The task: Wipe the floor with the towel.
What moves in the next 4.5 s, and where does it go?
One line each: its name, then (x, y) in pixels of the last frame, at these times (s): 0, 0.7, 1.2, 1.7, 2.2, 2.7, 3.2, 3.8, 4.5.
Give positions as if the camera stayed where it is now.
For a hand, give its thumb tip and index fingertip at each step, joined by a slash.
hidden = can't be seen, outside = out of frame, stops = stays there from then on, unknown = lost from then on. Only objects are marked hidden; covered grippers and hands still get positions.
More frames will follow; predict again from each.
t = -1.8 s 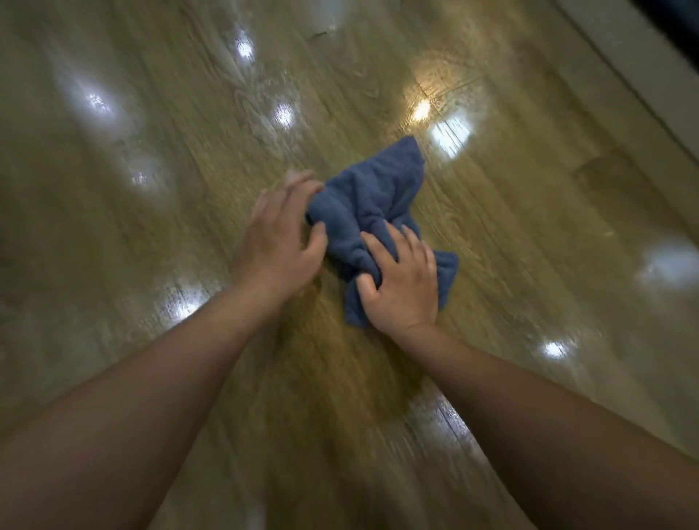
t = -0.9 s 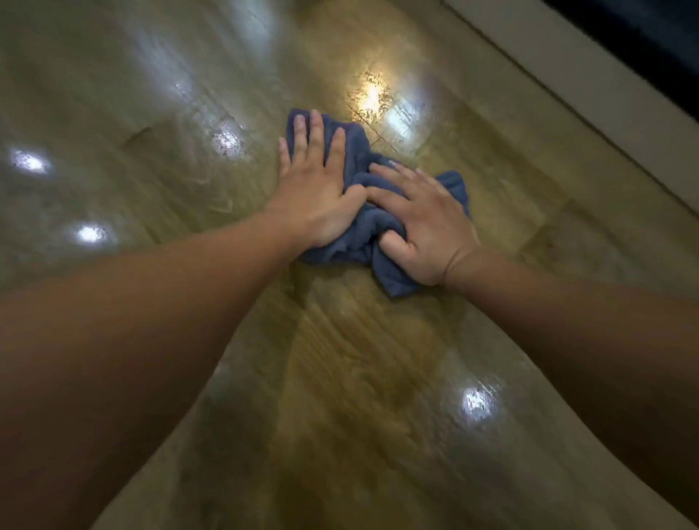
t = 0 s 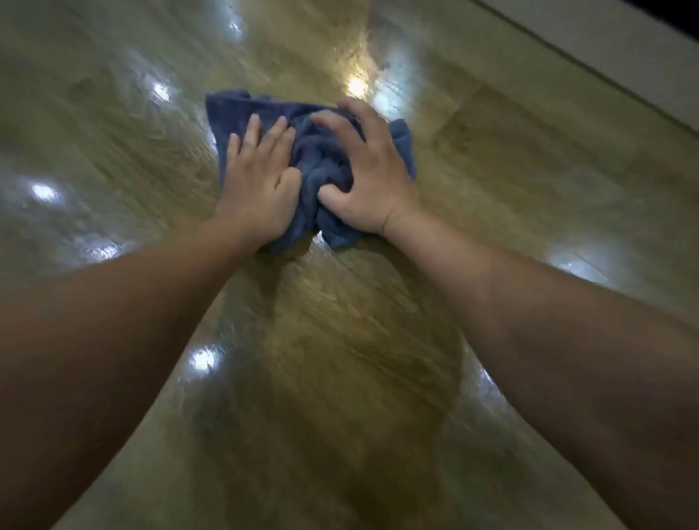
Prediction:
blue towel: (313, 164) (447, 274) (431, 173) (448, 199) (522, 459) (506, 144) (503, 155) outside (235, 270)
left hand: (283, 169)/(285, 130) (442, 294)/(436, 235) (427, 201)/(417, 159) (442, 210)/(428, 166) (517, 492)/(511, 414) (514, 159)/(494, 120) (509, 167)/(493, 132) outside/(341, 523) (228, 300)/(218, 258)
right hand: (322, 190)/(314, 137) (474, 305)/(463, 245) (457, 195)/(438, 157) (483, 220)/(467, 172) (553, 517)/(536, 429) (541, 167)/(527, 130) (543, 165)/(529, 130) outside (243, 286)/(241, 229)

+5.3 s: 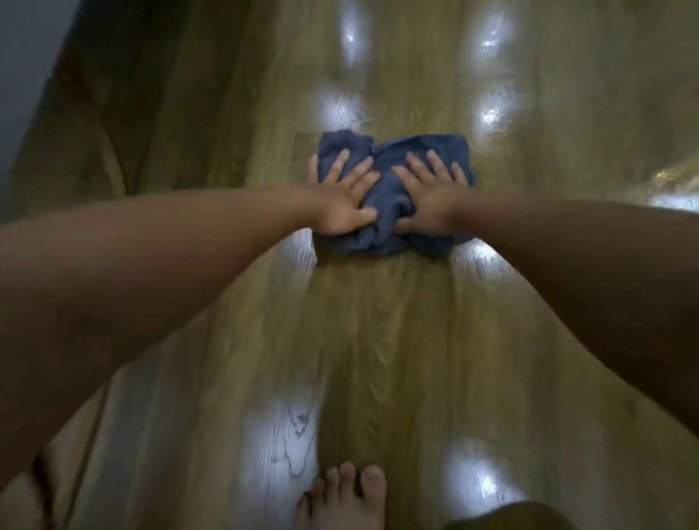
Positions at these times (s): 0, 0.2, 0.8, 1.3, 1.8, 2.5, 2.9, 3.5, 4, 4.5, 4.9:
blue towel: (391, 193) (370, 253) (379, 173) (485, 218) (565, 16) (689, 160) (681, 162) (611, 423) (652, 300) (693, 504) outside
left hand: (376, 211)/(374, 172) (355, 285)/(350, 240) (406, 201)/(369, 160) (422, 208)/(428, 133) (431, 141)/(413, 99) (425, 158)/(410, 120) (429, 155)/(411, 115) (626, 472)/(605, 399) (671, 340)/(625, 276) outside/(662, 487) outside
right hand: (388, 223)/(399, 165) (365, 299)/(377, 246) (399, 197)/(398, 154) (427, 250)/(451, 193) (526, 18)/outside (631, 154)/(668, 156) (636, 167)/(675, 149) (618, 495)/(594, 447) (671, 329)/(660, 267) outside outside

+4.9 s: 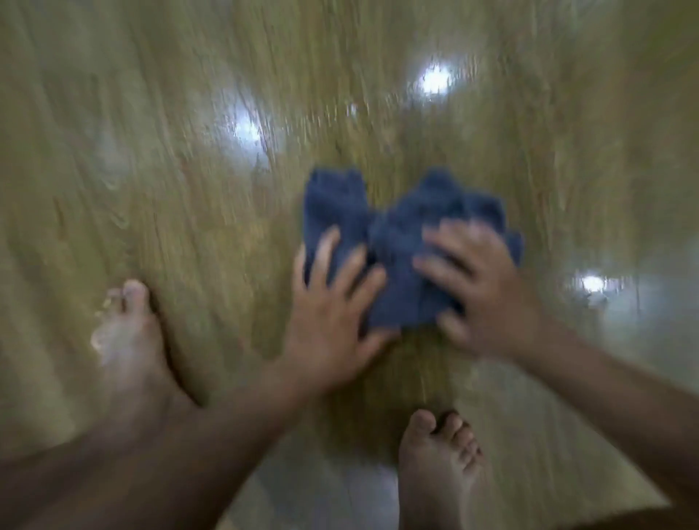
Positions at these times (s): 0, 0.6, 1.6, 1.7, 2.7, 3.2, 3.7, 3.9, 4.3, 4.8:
blue towel: (404, 249) (515, 124) (496, 361) (579, 339) outside (541, 235) (652, 113) (433, 300) (672, 7) (425, 291)
left hand: (390, 320)/(373, 270) (479, 218)/(484, 127) (449, 391)/(484, 362) (533, 365)/(570, 334) outside (488, 286)/(505, 253) (555, 179)/(578, 116) (373, 352)/(395, 319) (644, 56)/outside (406, 347)/(395, 311)
right hand: (435, 296)/(417, 251) (548, 203)/(567, 141) (490, 420)/(501, 391) (576, 401)/(597, 374) outside (547, 270)/(566, 258) (615, 152)/(627, 128) (425, 348)/(438, 314) outside (444, 330)/(450, 295)

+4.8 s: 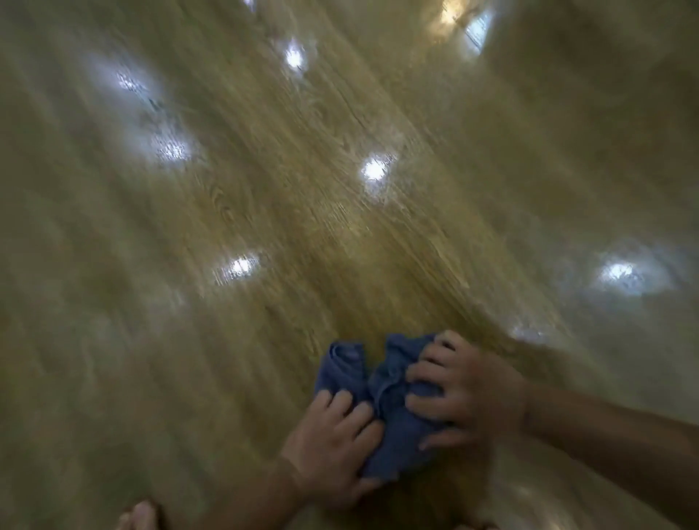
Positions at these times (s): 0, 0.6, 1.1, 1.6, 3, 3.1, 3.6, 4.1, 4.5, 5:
blue towel: (388, 404) (361, 273) (306, 129) (302, 247) (262, 156) (261, 156) (291, 179) (423, 25) (273, 73) (269, 75)
left hand: (392, 470)/(370, 435) (378, 333)/(351, 281) (336, 170)/(290, 118) (342, 303)/(307, 246) (288, 210)/(249, 155) (290, 213)/(252, 157) (212, 213)/(171, 195) (210, 213)/(171, 194) (217, 216)/(180, 201) (209, 199)/(188, 196)
right hand: (415, 442)/(410, 400) (372, 312)/(392, 271) (311, 150)/(304, 101) (329, 265)/(306, 223) (271, 170)/(266, 138) (271, 168)/(268, 137) (233, 214)/(215, 166) (374, 7)/outside (249, 76)/(228, 53) (243, 108)/(228, 92)

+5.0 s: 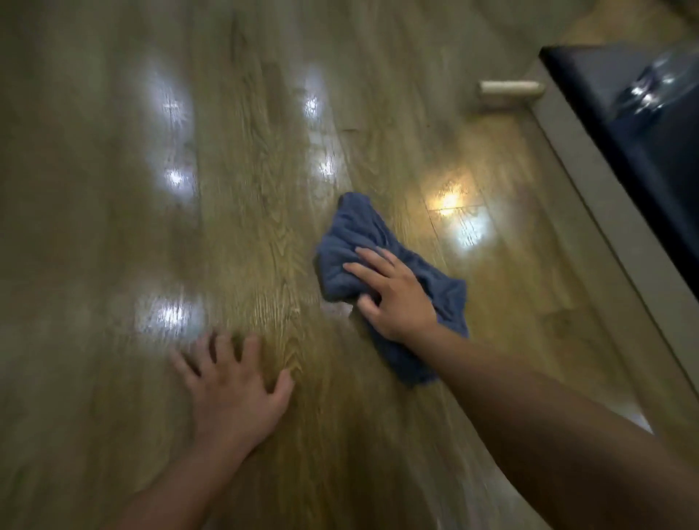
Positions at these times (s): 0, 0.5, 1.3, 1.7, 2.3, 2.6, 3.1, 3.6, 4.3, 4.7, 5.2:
blue towel: (391, 286) (465, 185) (402, 120) (352, 113) (342, 141) (343, 140) (392, 156) (445, 199) (452, 260) (421, 177) (460, 271)
left hand: (288, 373)/(257, 345) (294, 206)/(283, 171) (294, 223)/(270, 192) (290, 224)/(269, 188) (292, 220)/(270, 188) (288, 217)/(265, 190) (379, 235)/(352, 207) (378, 238)/(350, 212) (377, 233)/(351, 207) stops
right hand: (356, 301)/(344, 274) (449, 157)/(462, 147) (379, 104)/(386, 98) (337, 115)/(326, 104) (323, 157)/(314, 141) (321, 156)/(313, 141) (374, 154)/(363, 139) (427, 218)/(414, 201) (429, 287)/(412, 255) (407, 192)/(389, 174) (444, 299)/(424, 275)

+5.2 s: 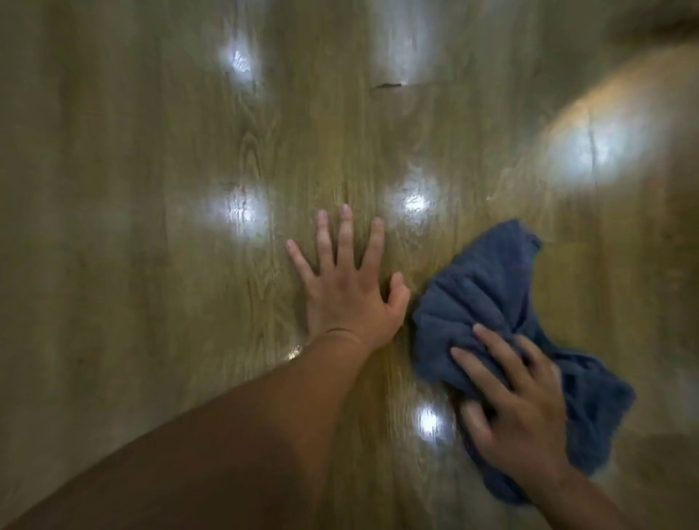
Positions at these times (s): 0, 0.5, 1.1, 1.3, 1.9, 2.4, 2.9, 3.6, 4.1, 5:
blue towel: (511, 361) (466, 86) (475, 99) (474, 100) (527, 98) (553, 367) (577, 308) (687, 153) (653, 354) (648, 390)
left hand: (398, 273)/(373, 215) (399, 271)/(375, 214) (396, 270)/(375, 214) (397, 268)/(378, 213) (395, 272)/(375, 222) (392, 276)/(372, 226) (391, 269)/(374, 219) (531, 267)/(545, 212) stops
right hand: (473, 393)/(455, 348) (416, 81)/(415, 37) (417, 99)/(417, 55) (421, 97)/(421, 50) (482, 55)/(489, 23) (497, 368)/(498, 328) (519, 307)/(532, 259) (630, 131)/(652, 89) (584, 358)/(598, 315) (592, 392)/(588, 350)

